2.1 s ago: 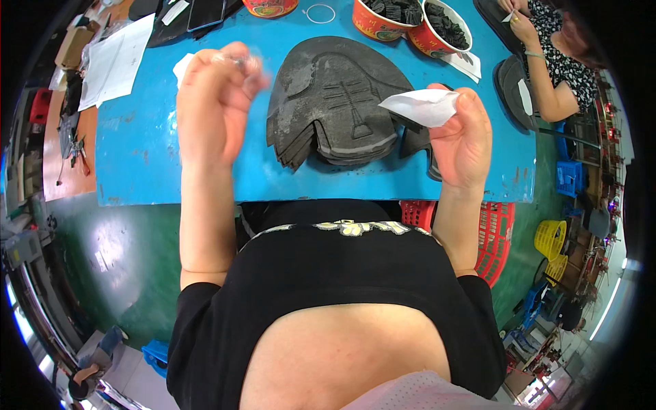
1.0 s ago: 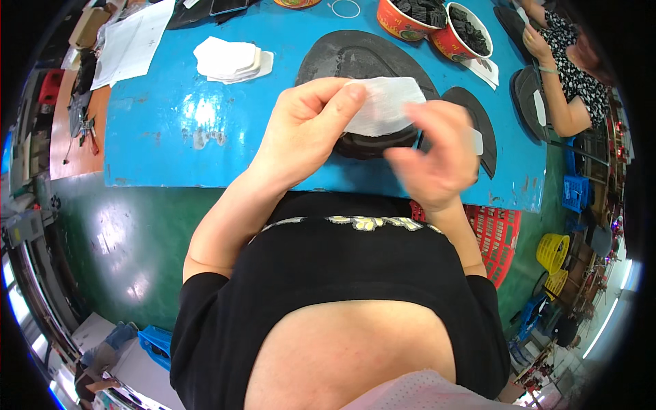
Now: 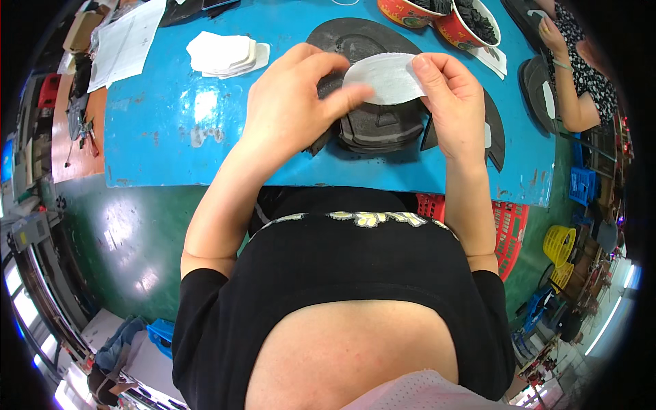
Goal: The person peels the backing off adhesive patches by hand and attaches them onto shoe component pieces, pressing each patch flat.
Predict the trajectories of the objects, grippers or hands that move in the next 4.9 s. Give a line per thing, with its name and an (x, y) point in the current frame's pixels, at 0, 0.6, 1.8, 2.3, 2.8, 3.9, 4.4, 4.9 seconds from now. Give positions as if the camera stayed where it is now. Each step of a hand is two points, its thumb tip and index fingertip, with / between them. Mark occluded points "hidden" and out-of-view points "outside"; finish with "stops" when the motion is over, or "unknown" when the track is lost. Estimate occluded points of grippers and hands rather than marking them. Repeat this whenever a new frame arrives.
white adhesive patch: (384, 79) (369, 79) (374, 74) (374, 81) (518, 83) (477, 128) stops
dark gray shoe upper piece: (364, 46) (364, 46) (364, 46) (367, 77) (516, 74) (477, 117) stops
left hand: (347, 73)/(336, 56) (345, 75)/(329, 78) (364, 140)/(372, 87) (314, 122)/(302, 80) (228, 55)/(230, 37) outside (216, 49)/(211, 37) (221, 68)/(219, 52)
right hand: (419, 59)/(411, 60) (390, 66)/(401, 68) (382, 97)/(400, 47) (409, 85)/(431, 72) (544, 113)/(546, 110) (403, 144)/(403, 108) (381, 154)/(377, 118) (371, 159)/(370, 123)

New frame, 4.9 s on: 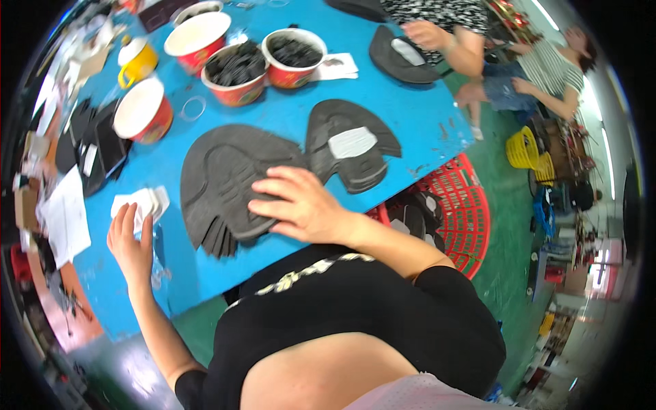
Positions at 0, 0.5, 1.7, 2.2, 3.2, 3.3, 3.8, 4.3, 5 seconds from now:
left hand: (142, 219)/(133, 208) (215, 216)/(210, 193) (220, 212)/(219, 187) (225, 213)/(224, 189) (227, 223)/(229, 193) (227, 223)/(229, 191) (218, 228)/(217, 204) (152, 217)/(139, 205) (147, 214)/(143, 214)
right hand: (280, 229)/(256, 207) (257, 196)/(255, 179) (260, 162)/(245, 163) (261, 169)/(241, 172) (268, 181)/(243, 179) (268, 182)/(244, 180) (288, 169)/(260, 165) (313, 141)/(302, 131) (306, 154)/(298, 148)

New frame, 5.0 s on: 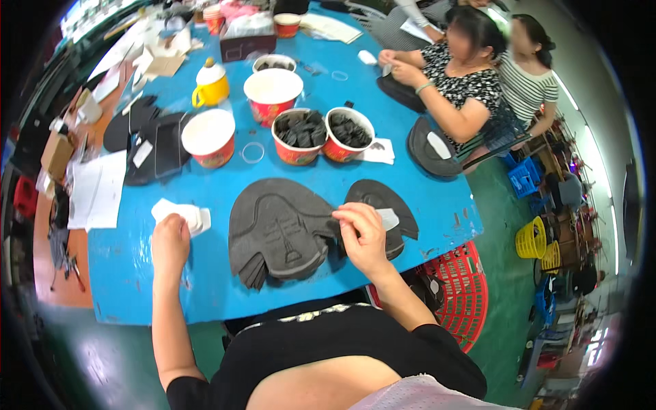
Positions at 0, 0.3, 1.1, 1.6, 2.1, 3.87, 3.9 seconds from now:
white adhesive patch: (172, 211) (169, 206) (252, 239) (267, 243) (273, 241) (299, 203) (299, 204)
left hand: (184, 227)/(180, 224) (170, 218)/(168, 218) (222, 235)/(218, 228) (237, 232)/(232, 230) (249, 237)/(240, 228) (287, 241)/(287, 229) (288, 241)/(288, 229)
right hand: (344, 223)/(340, 216) (343, 223)/(339, 216) (298, 237)/(283, 206) (303, 241)/(296, 232) (302, 237)/(305, 223) (296, 230)/(304, 214) (296, 231)/(305, 214)

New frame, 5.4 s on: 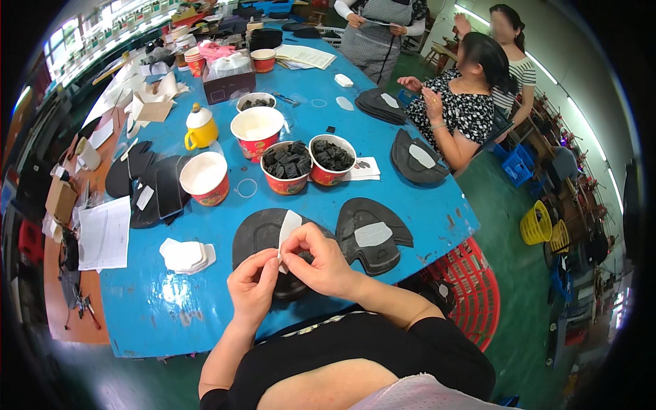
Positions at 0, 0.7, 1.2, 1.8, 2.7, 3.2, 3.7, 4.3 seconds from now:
white adhesive patch: (289, 231) (280, 239) (273, 257) (275, 257) (316, 226) (259, 256) (278, 278) (278, 248)
white adhesive patch: hidden hidden hidden hidden (228, 253) (277, 311) (268, 336) (256, 308)
left hand: (275, 262)/(276, 254) (275, 250)/(282, 244) (262, 253)/(271, 249) (265, 256)/(268, 254) (197, 260)/(197, 263) (296, 289)/(281, 241) (276, 287)/(277, 281) (265, 251)/(259, 248)
right hand: (286, 258)/(291, 247) (292, 248)/(298, 233) (294, 252)/(298, 235) (297, 247)/(298, 230) (339, 213)/(337, 211) (290, 236)/(282, 235) (306, 260)/(306, 256) (308, 236)/(309, 232)

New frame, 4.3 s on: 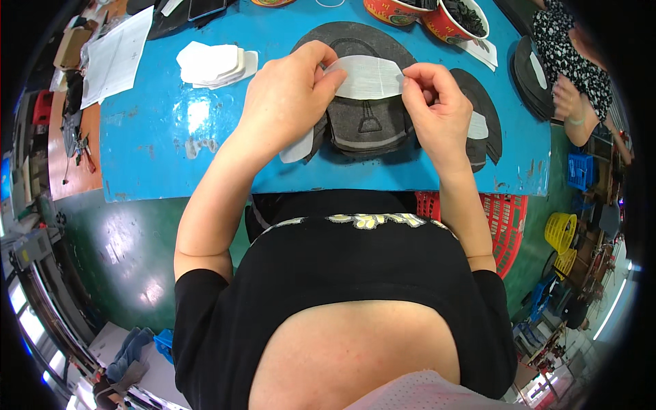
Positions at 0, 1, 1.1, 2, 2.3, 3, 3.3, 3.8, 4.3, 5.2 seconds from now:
white adhesive patch: (366, 77) (348, 84) (361, 75) (366, 79) (366, 79) (517, 113) (466, 121) (476, 126) stops
dark gray shoe upper piece: (366, 74) (366, 74) (366, 74) (366, 74) (355, 79) (519, 103) (466, 114) (478, 114) stops
white adhesive patch: (297, 150) hidden hidden hidden (282, 173) (302, 164) (306, 167) (388, 149) (373, 116) (396, 76)
left hand: (341, 75)/(331, 69) (324, 116)/(324, 83) (318, 117)/(320, 87) (294, 111)/(290, 87) (270, 113)/(281, 116) (293, 149)/(303, 84) (282, 161)/(315, 95) (360, 133)/(387, 101) (332, 95)/(330, 67) (390, 98)/(389, 54)
right hand: (407, 82)/(409, 77) (358, 147)/(364, 70) (329, 165)/(329, 84) (412, 85)/(426, 69) (397, 87)/(415, 76) (527, 123)/(531, 123) (498, 121)/(501, 121) (445, 124)/(449, 97) (399, 116)/(402, 102) (423, 66)/(422, 51)

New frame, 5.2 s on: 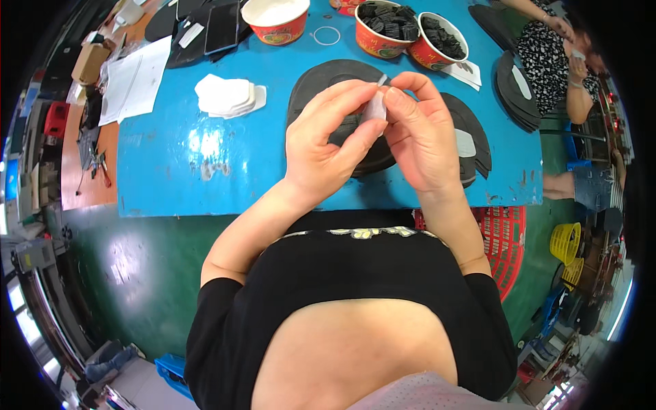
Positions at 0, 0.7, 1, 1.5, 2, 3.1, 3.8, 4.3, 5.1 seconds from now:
white adhesive patch: (375, 106) (371, 116) (367, 109) (364, 108) (364, 107) (363, 105) (362, 110) (358, 123) (376, 113)
left hand: (373, 126)/(368, 88) (374, 140)/(376, 109) (368, 131)/(364, 107) (352, 122)/(357, 108) (353, 122)/(358, 111) (352, 121)/(355, 113) (354, 125)/(359, 123) (346, 120)/(349, 119) (331, 114)/(333, 115)
right hand: (396, 94)/(396, 81) (388, 104)/(399, 94) (380, 107)/(384, 95) (372, 111)/(386, 95) (372, 113)/(383, 97) (366, 117)/(380, 100) (369, 121)/(381, 107) (379, 118)/(382, 102) (389, 109)/(383, 104)

